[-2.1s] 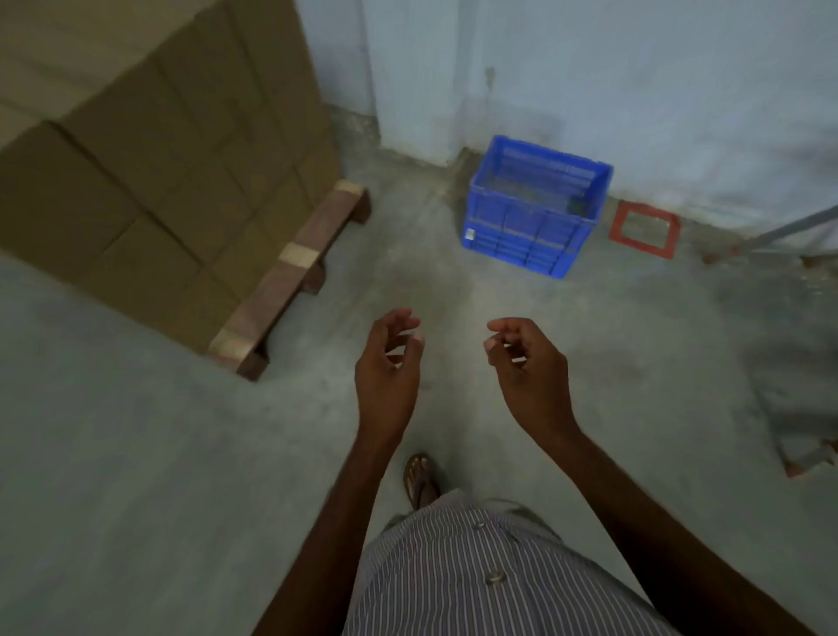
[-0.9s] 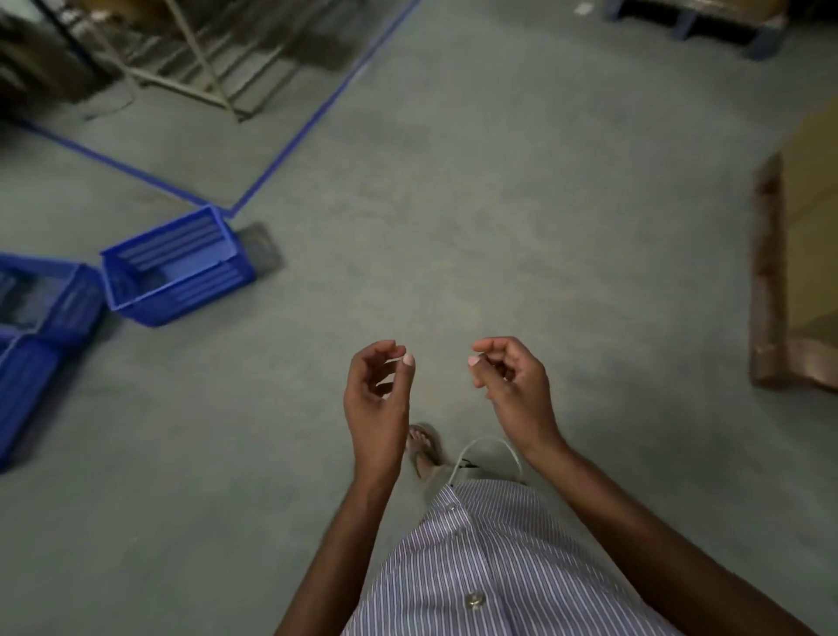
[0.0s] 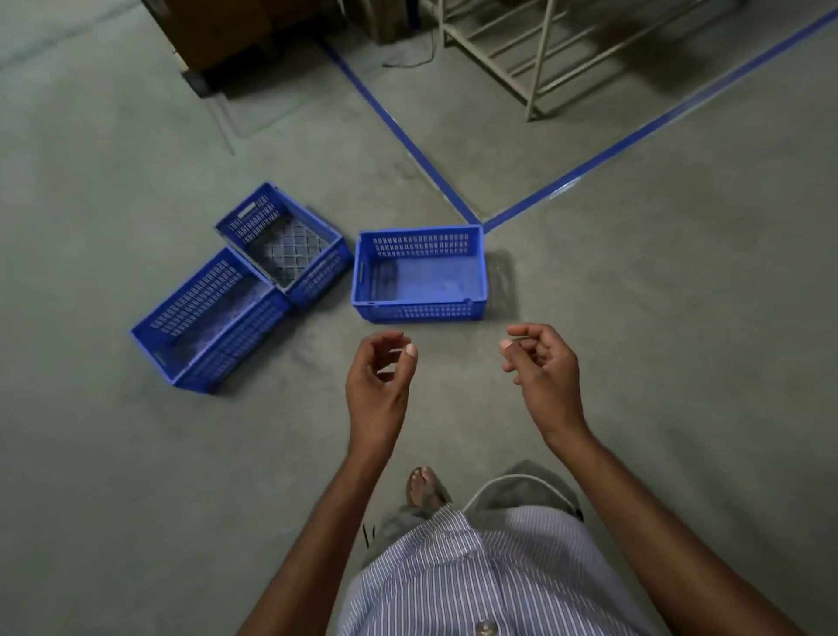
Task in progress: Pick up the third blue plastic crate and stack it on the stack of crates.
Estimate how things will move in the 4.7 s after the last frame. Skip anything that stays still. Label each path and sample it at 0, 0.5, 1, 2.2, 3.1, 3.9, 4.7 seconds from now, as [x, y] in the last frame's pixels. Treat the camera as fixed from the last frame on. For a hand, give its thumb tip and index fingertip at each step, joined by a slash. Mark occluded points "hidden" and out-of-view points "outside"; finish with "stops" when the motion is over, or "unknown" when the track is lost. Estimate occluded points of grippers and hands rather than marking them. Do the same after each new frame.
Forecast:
blue plastic crate with solid bottom: [420, 274] [420, 274] [420, 274] [430, 269] [450, 239] [467, 219] [468, 197]
left hand: [406, 338]/[400, 331] [366, 231]/[363, 224] [344, 255]/[345, 249] [329, 293]/[335, 288] [438, 208]/[440, 210] [481, 178]/[475, 181] [472, 111]/[466, 117]
right hand: [500, 337]/[503, 330] [437, 215]/[441, 212] [396, 242]/[393, 236] [350, 283]/[356, 288] [440, 248]/[435, 235] [481, 252]/[482, 239] [503, 236]/[503, 236]

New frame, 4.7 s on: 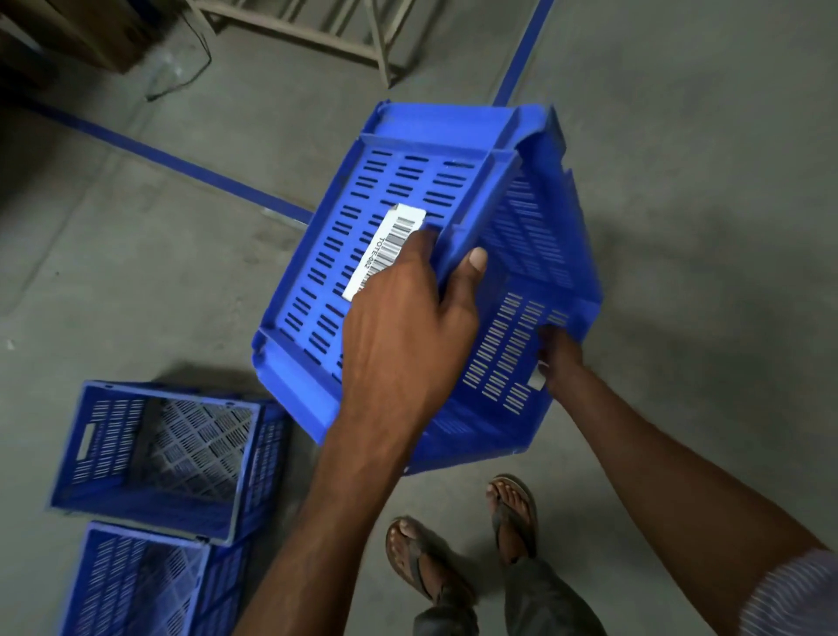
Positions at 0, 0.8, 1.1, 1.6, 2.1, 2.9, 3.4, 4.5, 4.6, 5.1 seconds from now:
blue plastic crate with solid bottom: [432, 282] [385, 337] [376, 347] [394, 384] [540, 550] hidden hidden hidden hidden hidden
left hand: [479, 242]/[449, 242] [247, 266]/[263, 296] [228, 287]/[244, 317] [187, 307]/[211, 350] [302, 349]/[294, 421] unknown
right hand: [538, 330]/[537, 329] [586, 353]/[558, 366] [572, 345]/[552, 360] [613, 341]/[579, 377] outside unknown

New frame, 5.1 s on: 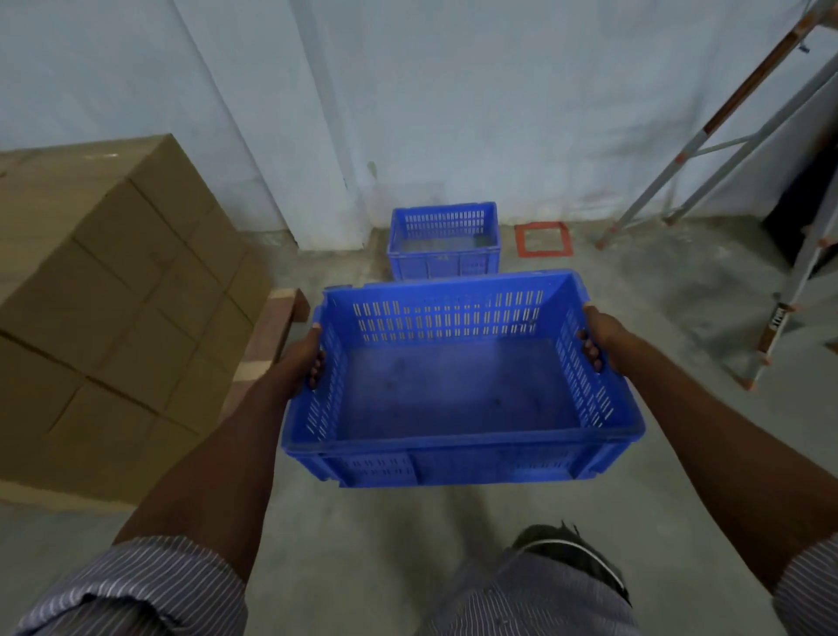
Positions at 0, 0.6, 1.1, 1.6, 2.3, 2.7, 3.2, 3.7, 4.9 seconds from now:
blue plastic crate with solid bottom: [458, 380] [441, 233] [438, 209] [439, 207] [444, 212] stops
left hand: [323, 313]/[324, 348] [357, 198]/[362, 211] [377, 182]/[379, 195] [385, 180]/[387, 192] [386, 188]/[390, 199] stops
right hand: [581, 294]/[577, 330] [512, 184]/[506, 203] [493, 178]/[491, 192] [492, 183]/[489, 189] stops

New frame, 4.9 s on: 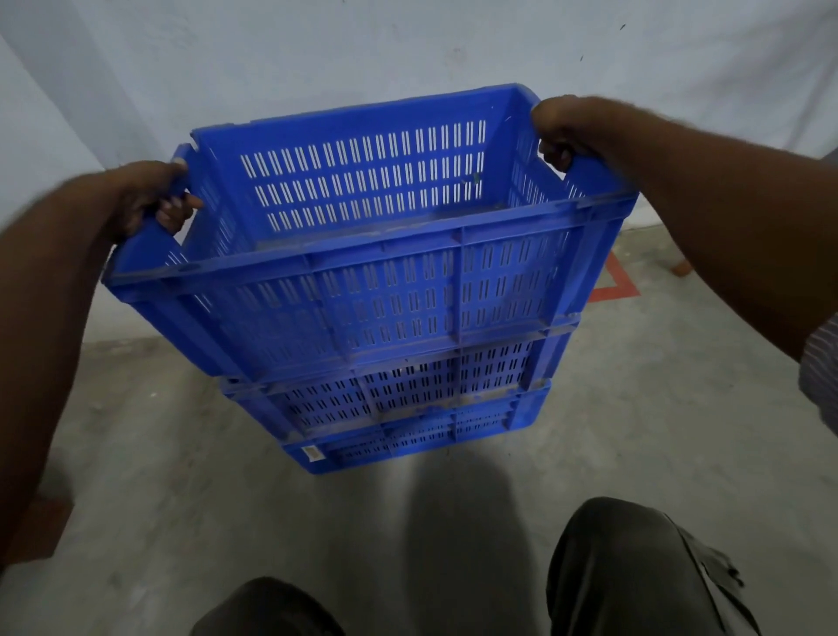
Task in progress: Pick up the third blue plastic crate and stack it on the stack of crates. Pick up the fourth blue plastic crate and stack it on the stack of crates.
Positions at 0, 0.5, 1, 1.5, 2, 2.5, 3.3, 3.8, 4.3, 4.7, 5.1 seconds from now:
blue plastic crate with solid bottom: [377, 239] [390, 232] [388, 223] [388, 215] [388, 215] [388, 215] hidden hidden hidden hidden hidden
left hand: [191, 160]/[204, 207] [185, 164]/[200, 205] [179, 162]/[191, 202] outside unknown

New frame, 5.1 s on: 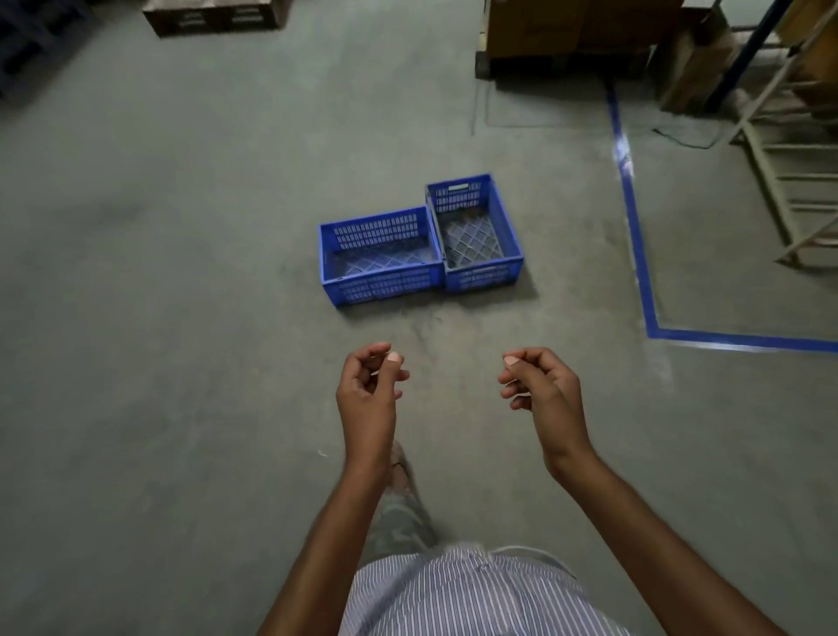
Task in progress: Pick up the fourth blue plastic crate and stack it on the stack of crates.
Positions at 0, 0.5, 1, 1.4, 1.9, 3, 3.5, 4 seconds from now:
blue plastic crate with lattice bottom: [381, 256] [381, 256] [381, 256] [386, 247] [375, 244] [363, 229] [365, 223] [357, 237]
left hand: [390, 348]/[385, 340] [293, 200]/[291, 196] [300, 242]/[299, 239] [312, 272]/[314, 270] [308, 255]/[311, 253] [357, 184]/[355, 199] [369, 176]/[366, 193] [327, 188]/[330, 205]
right hand: [500, 355]/[497, 355] [365, 183]/[365, 184] [348, 231]/[347, 234] [343, 278]/[342, 272] [337, 269]/[331, 267] [356, 248]/[349, 240] [353, 240]/[347, 229] [370, 246]/[367, 240]

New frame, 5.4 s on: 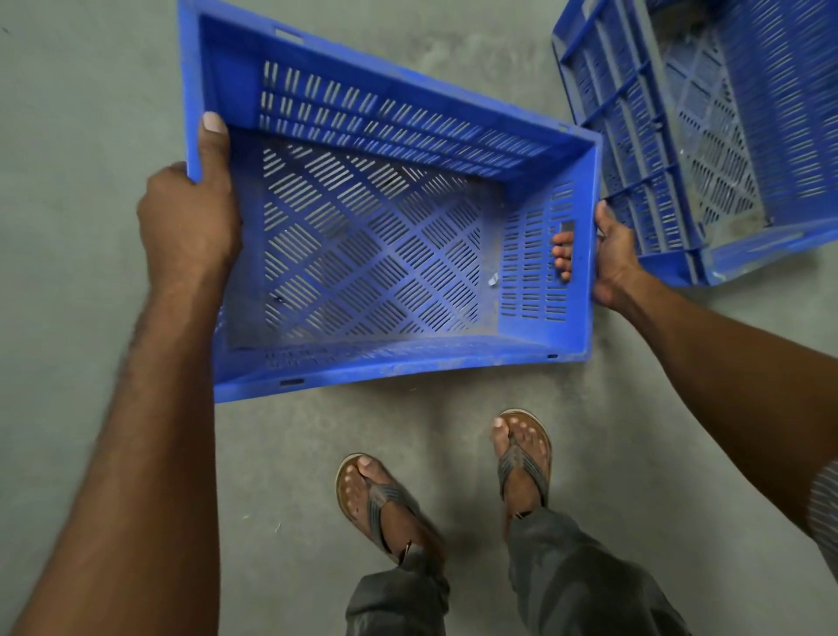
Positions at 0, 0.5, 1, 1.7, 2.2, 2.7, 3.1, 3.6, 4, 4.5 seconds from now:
blue plastic crate with lattice bottom: [386, 223] [379, 238] hidden hidden hidden hidden hidden hidden hidden hidden
left hand: [200, 94]/[233, 194] [80, 57]/[149, 201] unknown
right hand: [599, 204]/[555, 247] [664, 197]/[614, 264] unknown

